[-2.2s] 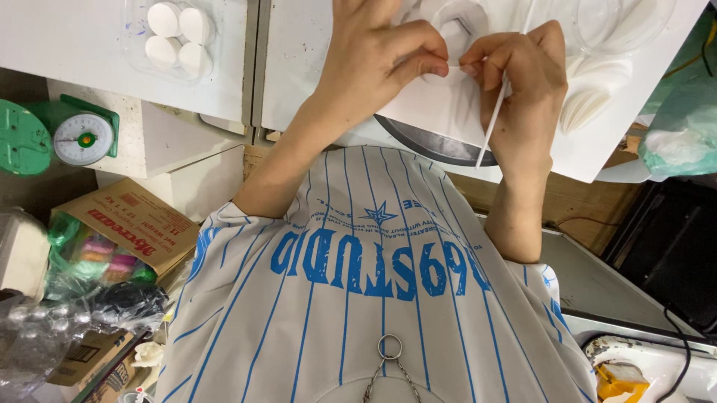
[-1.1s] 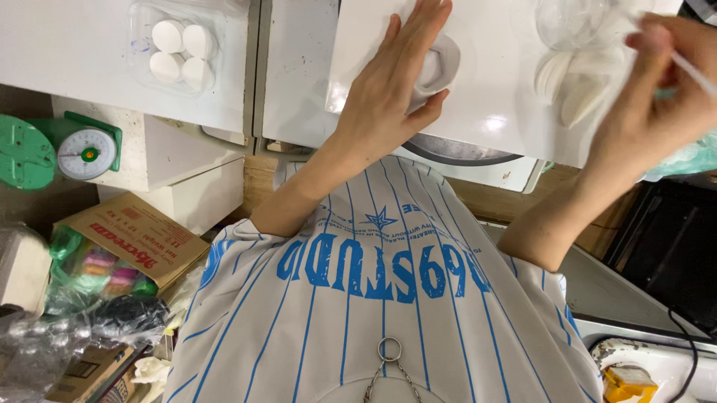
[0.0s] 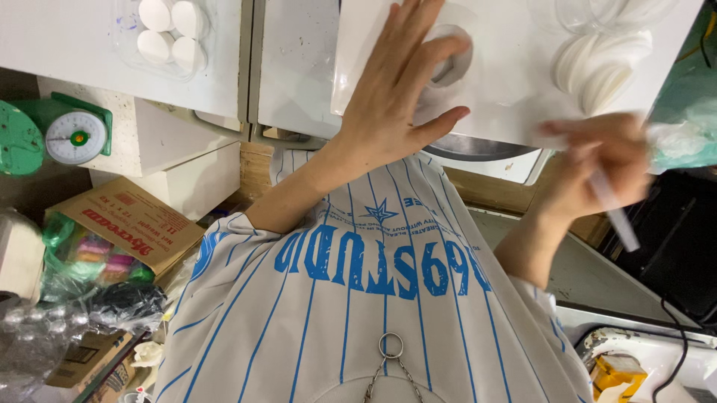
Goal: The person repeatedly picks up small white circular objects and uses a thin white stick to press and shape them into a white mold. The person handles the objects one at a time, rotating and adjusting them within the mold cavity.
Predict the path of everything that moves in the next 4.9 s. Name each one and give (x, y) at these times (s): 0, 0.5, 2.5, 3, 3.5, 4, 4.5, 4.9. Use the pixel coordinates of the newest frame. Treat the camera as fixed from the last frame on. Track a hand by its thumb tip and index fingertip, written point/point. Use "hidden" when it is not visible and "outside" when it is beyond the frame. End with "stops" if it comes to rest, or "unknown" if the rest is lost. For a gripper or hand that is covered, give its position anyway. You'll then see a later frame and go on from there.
thin white-handled brush: (594, 174) (698, 30) (587, 121) (561, 122) (597, 91) (550, 105) (522, 89) (517, 84)
white layered petal flower: (444, 58) (443, 61) (437, 61) (437, 61) (437, 61) (434, 52) (438, 45) (438, 45)
thin white round petal: hidden hidden hidden hidden hidden (469, 89) (437, 91) (438, 94)
right hand: (593, 138)/(589, 126) (662, 21)/(651, 19) (562, 160)/(556, 107) (541, 146)/(530, 105) (544, 105)/(575, 64) (514, 82)/(520, 85) (466, 71)/(507, 85) (461, 75)/(505, 81)

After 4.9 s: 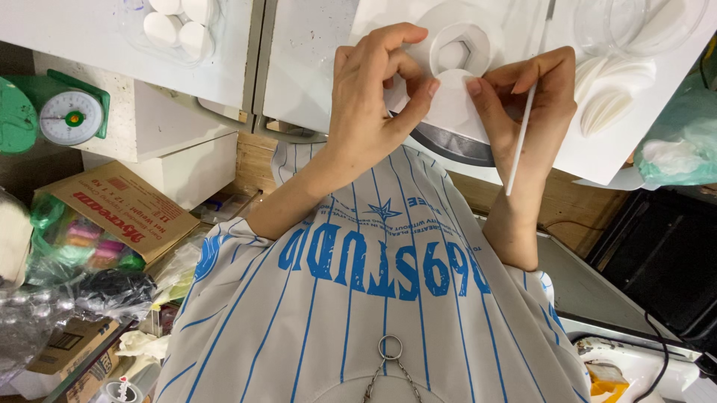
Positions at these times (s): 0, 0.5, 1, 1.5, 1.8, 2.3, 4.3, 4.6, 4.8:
thin white-handled brush: (531, 93) (526, 92) (525, 92) (505, 86) (512, 90) (716, 40) (595, 120) (603, 83) (619, 102)
thin white round petal: (451, 97) (450, 97) (454, 95) (454, 94) (449, 95) (438, 86) hidden hidden hidden
left hand: (435, 84)/(423, 32) (435, 77)/(426, 34) (449, 84)/(446, 71) (449, 87)/(441, 73) (448, 96)/(436, 77) (448, 88)/(434, 76) unknown
right hand: (475, 80)/(519, 89) (474, 74)/(513, 86) (470, 71)/(513, 88) (471, 74)/(488, 94) (474, 90)/(495, 86) (696, 42)/(684, 28) (590, 122)/(568, 96) (564, 68)/(584, 50) (577, 62)/(609, 76)

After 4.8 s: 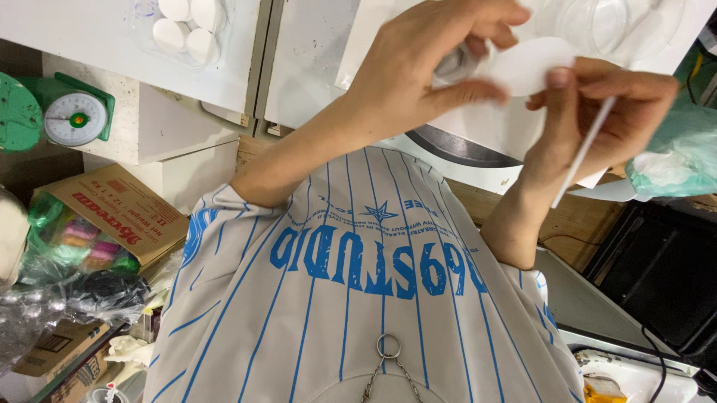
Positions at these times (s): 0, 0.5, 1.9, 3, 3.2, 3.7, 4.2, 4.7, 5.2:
thin white-handled brush: (607, 105) (522, 100) (493, 65) (685, 67) (692, 54) (598, 146) (513, 153) (513, 153) (558, 140)
white layered petal flower: (453, 58) (443, 24) (455, 15) (459, 38) (452, 43) (445, 38) (443, 41) (450, 44) (448, 44)
thin white round petal: (531, 65) (446, 101) (449, 65) (443, 73) hidden hidden hidden hidden hidden
left hand: (490, 104)/(498, 38) (425, 66)/(412, 55) (447, 42)/(439, 35) (451, 72)/(432, 66) (455, 83)/(437, 65) (442, 91)/(437, 65) (440, 91)/(444, 51) (440, 95)/(450, 38) unknown
right hand: (568, 67)/(598, 81) (474, 86)/(508, 106) (455, 43)/(475, 65) (700, 58)/(685, 36) (653, 39)/(653, 36) (579, 105)/(572, 96) (504, 129)/(495, 126) (518, 137)/(509, 138) (562, 137)/(554, 120)

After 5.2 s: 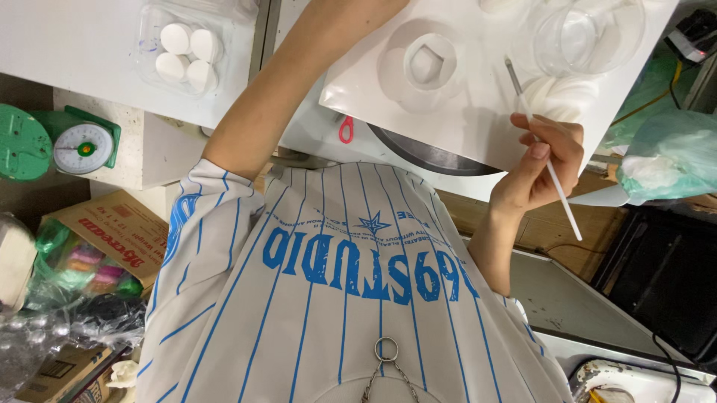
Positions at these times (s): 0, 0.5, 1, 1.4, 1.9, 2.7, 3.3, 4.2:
thin white-handled brush: (542, 148) (548, 101) (511, 100) (504, 97) (502, 94) (606, 88) (689, 47) (523, 171)
white layered petal flower: (425, 65) (425, 65) (425, 65) (425, 65) (425, 65) (440, 69) (445, 67) (449, 70)
right hand: (545, 145)/(538, 129) (508, 93)/(529, 86) (457, 85)/(498, 99) (450, 86)/(491, 98) (441, 85)/(482, 95) (590, 90)/(571, 69) (654, 49)/(637, 41) (505, 152)/(494, 147)

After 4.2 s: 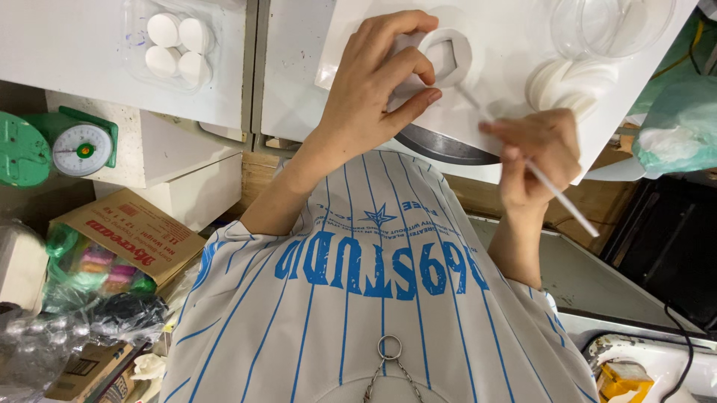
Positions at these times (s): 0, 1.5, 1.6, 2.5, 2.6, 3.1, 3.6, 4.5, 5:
thin white-handled brush: (527, 160) (564, 134) (579, 125) (518, 84) (520, 82) (516, 79) (508, 81) (516, 83) (706, 60)
white layered petal flower: (443, 58) (446, 48) (446, 48) (446, 48) (446, 48) (446, 48) (446, 48) (446, 48) (473, 52)
right hand: (507, 141)/(496, 135) (550, 142)/(536, 115) (532, 139)/(537, 112) (467, 75)/(502, 92) (467, 74)/(501, 90) (461, 68)/(500, 81) (460, 79)/(480, 102) (454, 104)/(477, 99) (705, 29)/(663, 29)

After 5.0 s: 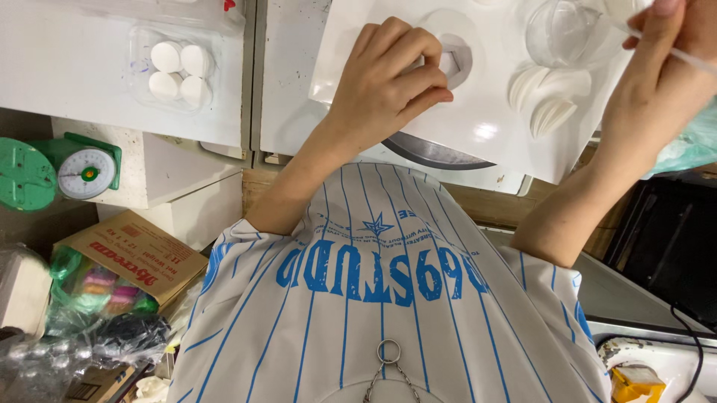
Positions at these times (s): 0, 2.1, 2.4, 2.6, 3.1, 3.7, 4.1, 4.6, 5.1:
thin white-handled brush: (678, 54) (520, 154) (568, 121) (519, 104) (495, 89) (493, 85) (486, 95) (491, 96) (662, 60)
white layered petal flower: (448, 58) (428, 47) (428, 47) (428, 47) (428, 47) (428, 47) (428, 47) (428, 47) (446, 61)
thin white round petal: hidden hidden (446, 49) (441, 90) (429, 92) (431, 92) (438, 96) (434, 98) (431, 97)
right hand: (673, 25)/(635, 27) (527, 134)/(520, 121) (528, 109)/(538, 83) (466, 92)/(483, 80) (451, 73)/(466, 85) (448, 69)/(465, 81) (453, 80)/(461, 90) (451, 84)/(464, 98) (708, 74)/(654, 59)

